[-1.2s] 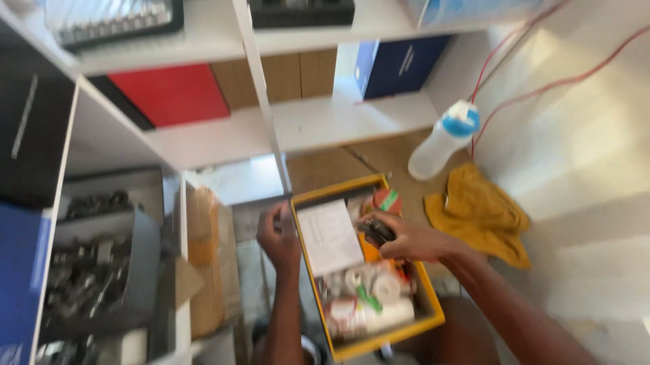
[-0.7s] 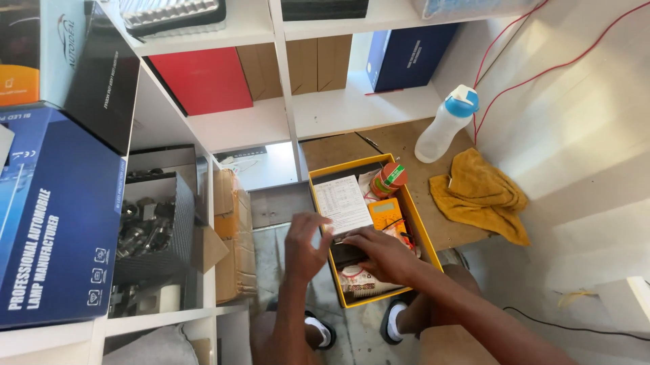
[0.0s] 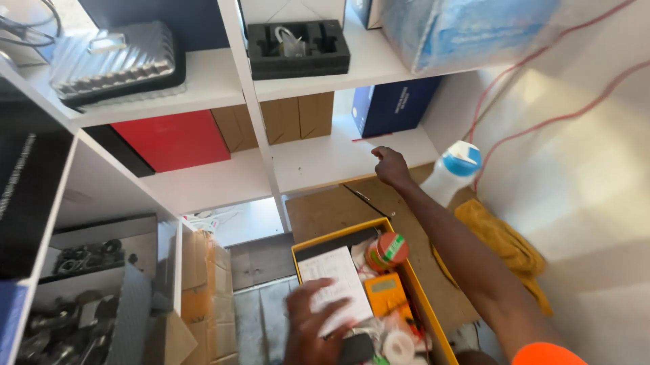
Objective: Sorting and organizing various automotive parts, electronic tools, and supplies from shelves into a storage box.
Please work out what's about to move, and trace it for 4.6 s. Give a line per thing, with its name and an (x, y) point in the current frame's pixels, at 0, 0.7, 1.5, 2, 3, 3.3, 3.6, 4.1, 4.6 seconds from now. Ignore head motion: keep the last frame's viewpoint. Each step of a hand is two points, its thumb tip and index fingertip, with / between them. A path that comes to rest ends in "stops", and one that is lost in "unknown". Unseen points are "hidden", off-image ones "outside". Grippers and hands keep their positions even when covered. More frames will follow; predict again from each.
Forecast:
clear bottle with blue cap: (447, 177) (447, 177) (447, 177) (447, 177) (447, 177) (447, 177) (447, 177) (466, 187) (406, 310)
left hand: (351, 327)/(346, 305) (280, 258)/(291, 262) (282, 250)/(282, 251) (279, 258)/(277, 258) outside outside outside outside outside/(388, 356)
right hand: (382, 162)/(373, 150) (356, 142)/(352, 139) (356, 203)/(357, 198) (390, 258)/(372, 245) (423, 329)/(409, 330) (453, 262)/(453, 252) (432, 196)/(481, 175) (449, 185)/(479, 167) (399, 311)/(395, 265)

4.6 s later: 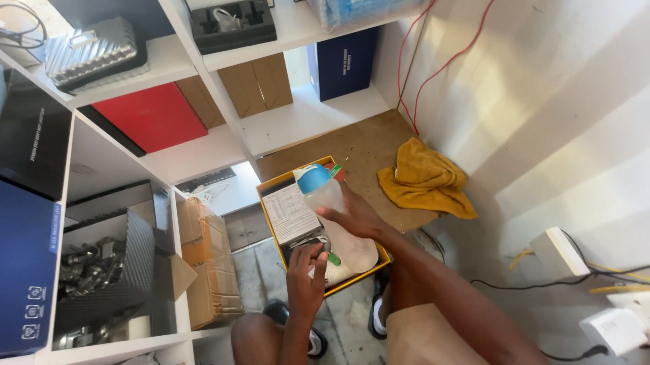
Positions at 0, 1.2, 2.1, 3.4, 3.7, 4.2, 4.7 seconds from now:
yellow storage box: (323, 228) (323, 228) (323, 228) (323, 228) (321, 234) (313, 220) (296, 242)
clear bottle with blue cap: (335, 215) (333, 211) (318, 201) (315, 210) (317, 208) (305, 194) (269, 215)
black rectangular device: (301, 253) (301, 253) (301, 253) (301, 253) (298, 252) (287, 239) (260, 287)
left hand: (322, 257)/(323, 248) (327, 170)/(311, 161) (310, 155)/(301, 154) (260, 239)/(245, 242) (270, 262)/(293, 252) (283, 252)/(270, 241) (251, 325)/(239, 303)
right hand: (321, 208)/(327, 185) (337, 214)/(343, 197) (311, 219)/(333, 191) (405, 178)/(410, 173) (355, 209)/(333, 215) (361, 221)/(351, 220) (375, 232)/(370, 226)

